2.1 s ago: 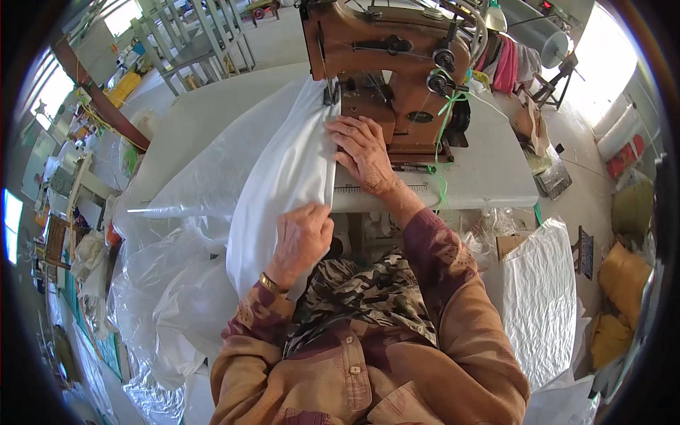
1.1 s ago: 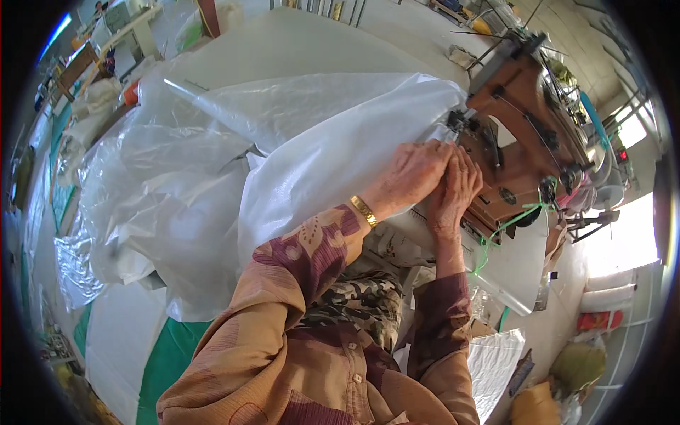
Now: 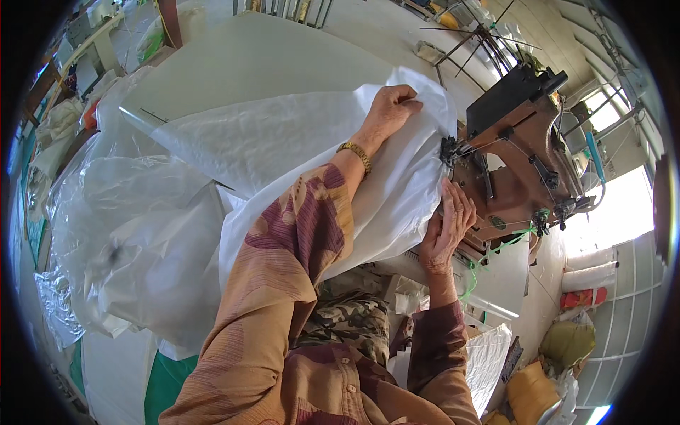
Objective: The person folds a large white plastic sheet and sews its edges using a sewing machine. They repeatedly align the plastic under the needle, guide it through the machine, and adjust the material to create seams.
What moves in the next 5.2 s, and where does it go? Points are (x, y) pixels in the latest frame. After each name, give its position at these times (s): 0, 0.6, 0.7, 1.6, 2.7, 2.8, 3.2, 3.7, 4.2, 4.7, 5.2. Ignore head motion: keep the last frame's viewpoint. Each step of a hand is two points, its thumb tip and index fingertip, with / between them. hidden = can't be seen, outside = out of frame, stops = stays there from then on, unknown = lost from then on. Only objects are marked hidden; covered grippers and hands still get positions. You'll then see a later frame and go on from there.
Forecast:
large white plastic sheet: (329, 175) (325, 168) (324, 168) (334, 189) (305, 175) (300, 176) (282, 173) (283, 176) stops
black thread snips on green string: (469, 263) (469, 263) (469, 263) (469, 263) (469, 263) (469, 263) (469, 263) (469, 263) (452, 250) (450, 175) (430, 150)
left hand: (419, 107)/(416, 106) (428, 116)/(421, 113) (429, 121)/(422, 118) (424, 214)/(442, 186) (415, 149)/(424, 145) (419, 145)/(428, 141) (396, 128)/(406, 118) (367, 148)/(380, 135) (377, 154)/(391, 142) (376, 157)/(392, 147) (378, 159)/(394, 148)
right hand: (437, 211)/(444, 184) (436, 212)/(444, 185) (436, 212)/(444, 185) (446, 214)/(451, 202) (437, 212)/(444, 198) (437, 212)/(442, 199) (439, 209)/(441, 198) (440, 220)/(446, 217) (450, 268)/(457, 252) (441, 184)/(454, 177) (417, 154)/(429, 150)

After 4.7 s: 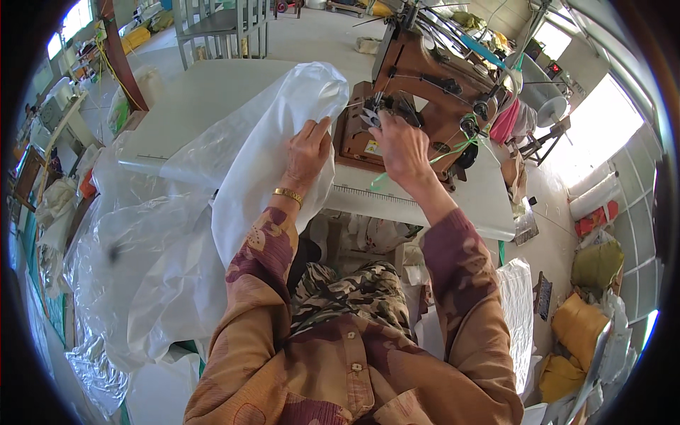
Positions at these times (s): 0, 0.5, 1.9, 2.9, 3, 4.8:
large white plastic sheet: (258, 170) (259, 168) (310, 226) (317, 216) (317, 216) (317, 197)
black thread snips on green string: (371, 118) (353, 109) (425, 195) stops
left hand: (322, 132)/(329, 119) (324, 133)/(330, 119) (332, 145)/(328, 136) (365, 124)/(354, 131) (365, 123)/(353, 131) (353, 108)/(345, 99)
right hand: (374, 131)/(384, 123) (351, 119)/(361, 113) (382, 185)/(378, 169) (381, 145)/(381, 124) (382, 145)/(381, 125) (364, 141)/(375, 125)

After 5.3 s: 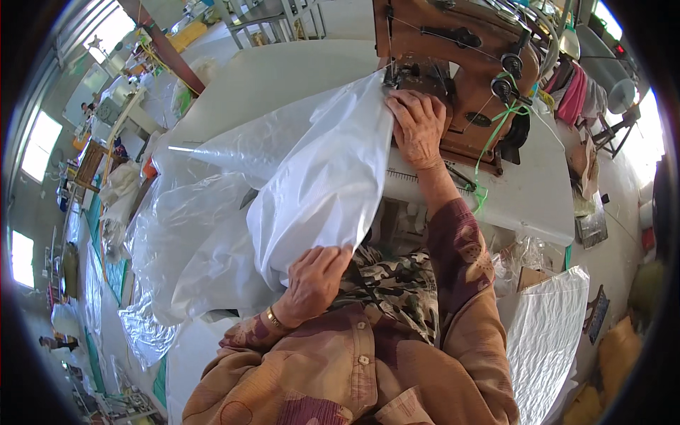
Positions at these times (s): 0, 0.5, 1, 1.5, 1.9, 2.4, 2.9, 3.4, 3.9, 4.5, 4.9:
large white plastic sheet: (313, 186) (313, 176) (315, 162) (310, 159) (308, 164) (308, 163) (302, 162) (320, 165) (323, 161) (252, 183) (293, 205)
left hand: (340, 265)/(349, 246) (341, 255)/(346, 242) (356, 203)/(362, 190) (365, 164)/(370, 149) (370, 174)/(371, 153) (375, 156)/(380, 137) (381, 134)/(379, 111) (286, 268)/(270, 253) (293, 263)/(295, 257) (119, 195)/(117, 182) (257, 269)/(255, 260)
right hand: (391, 115)/(389, 98) (396, 114)/(390, 96) (396, 114)/(391, 98) (405, 115)/(396, 97) (410, 113)/(400, 99) (404, 113)/(396, 96) (405, 115)/(396, 94) (397, 168)/(395, 154) (354, 193)/(357, 184) (318, 295)/(298, 288) (399, 261)/(394, 255)

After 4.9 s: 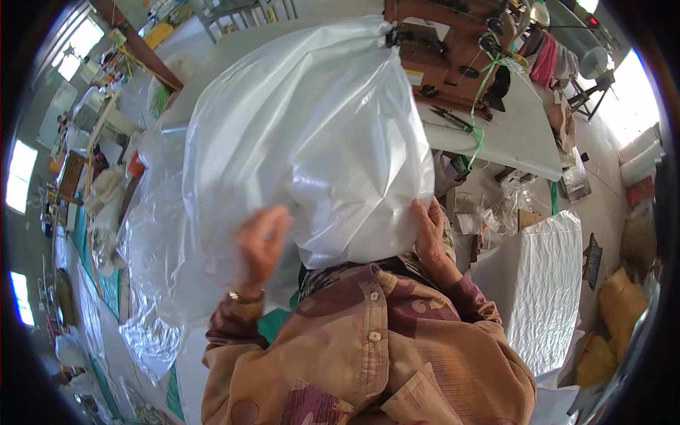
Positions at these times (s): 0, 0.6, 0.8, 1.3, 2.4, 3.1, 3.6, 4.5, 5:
large white plastic sheet: (308, 159) (315, 158) (322, 144) (301, 157) (306, 136) (309, 144) (308, 144) (301, 147) (300, 147)
left hand: (284, 219)/(281, 211) (306, 194)/(302, 192) (297, 189)/(295, 190) (229, 194)/(228, 190) (202, 153)/(205, 135) (232, 158)/(232, 142) (310, 209)/(303, 209) (219, 166)/(227, 164) (214, 159)/(222, 168)
right hand: (417, 201)/(409, 198) (411, 230)/(401, 226) (413, 225)/(403, 229) (397, 227)/(396, 240) (314, 158)/(304, 164) (295, 253)/(293, 258) (323, 144)/(320, 146) (383, 68)/(362, 62) (325, 150)/(309, 137)

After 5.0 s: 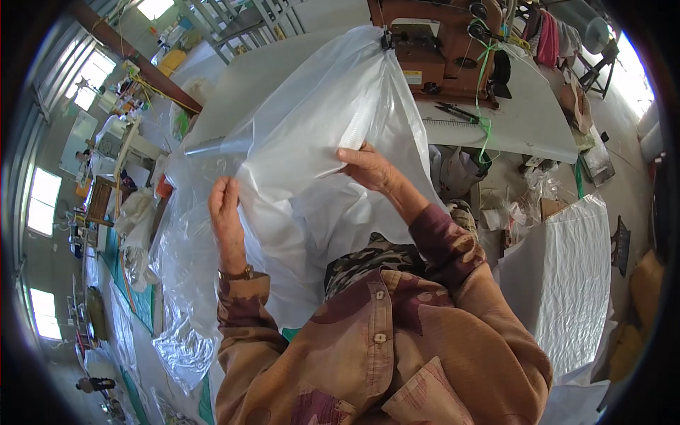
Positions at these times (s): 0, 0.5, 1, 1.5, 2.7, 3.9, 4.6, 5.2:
large white plastic sheet: (308, 159) (313, 161) (320, 166) (317, 167) (321, 168) (332, 156) (327, 154) (315, 167)
left hand: (231, 178)/(240, 186) (234, 182)/(240, 195) (267, 196)/(265, 201) (329, 211)/(326, 200) (338, 190)/(332, 192) (335, 187)/(335, 197) (343, 182)/(343, 193) (354, 197)/(352, 201)
right hand: (330, 159)/(317, 149) (301, 207)/(289, 189) (331, 247)/(322, 240) (327, 264)/(339, 261) (363, 213)/(373, 221) (369, 222)/(366, 206) (406, 217)/(414, 217) (354, 261)/(364, 255)

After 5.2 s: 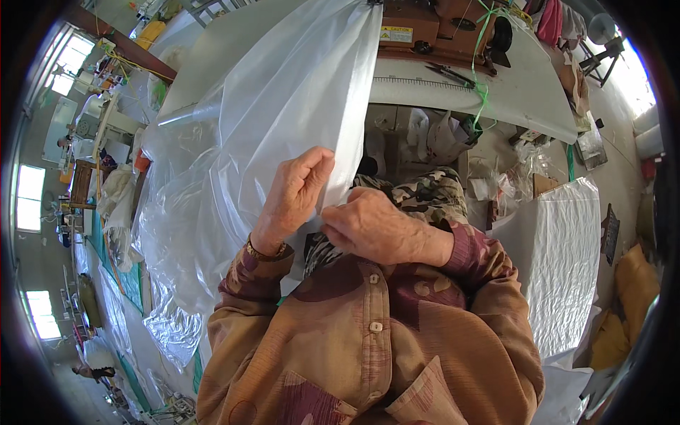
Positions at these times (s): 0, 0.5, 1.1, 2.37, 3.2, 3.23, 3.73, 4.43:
large white plastic sheet: (287, 127) (279, 103) (281, 125) (271, 143) (292, 127) (293, 123) (303, 82) (295, 86)
left hand: (331, 161)/(329, 166) (269, 123)/(272, 116) (334, 166)/(332, 161) (318, 158)/(320, 144) (353, 171)/(361, 156) (355, 171)/(363, 156) (362, 120)/(366, 115) (372, 42)/(372, 31)
right hand: (332, 232)/(343, 226) (240, 171)/(234, 156) (353, 161)/(354, 156) (351, 101)/(351, 92) (376, 35)/(370, 17) (375, 38)/(370, 19) (366, 57)/(372, 35) (382, 43)/(379, 22)

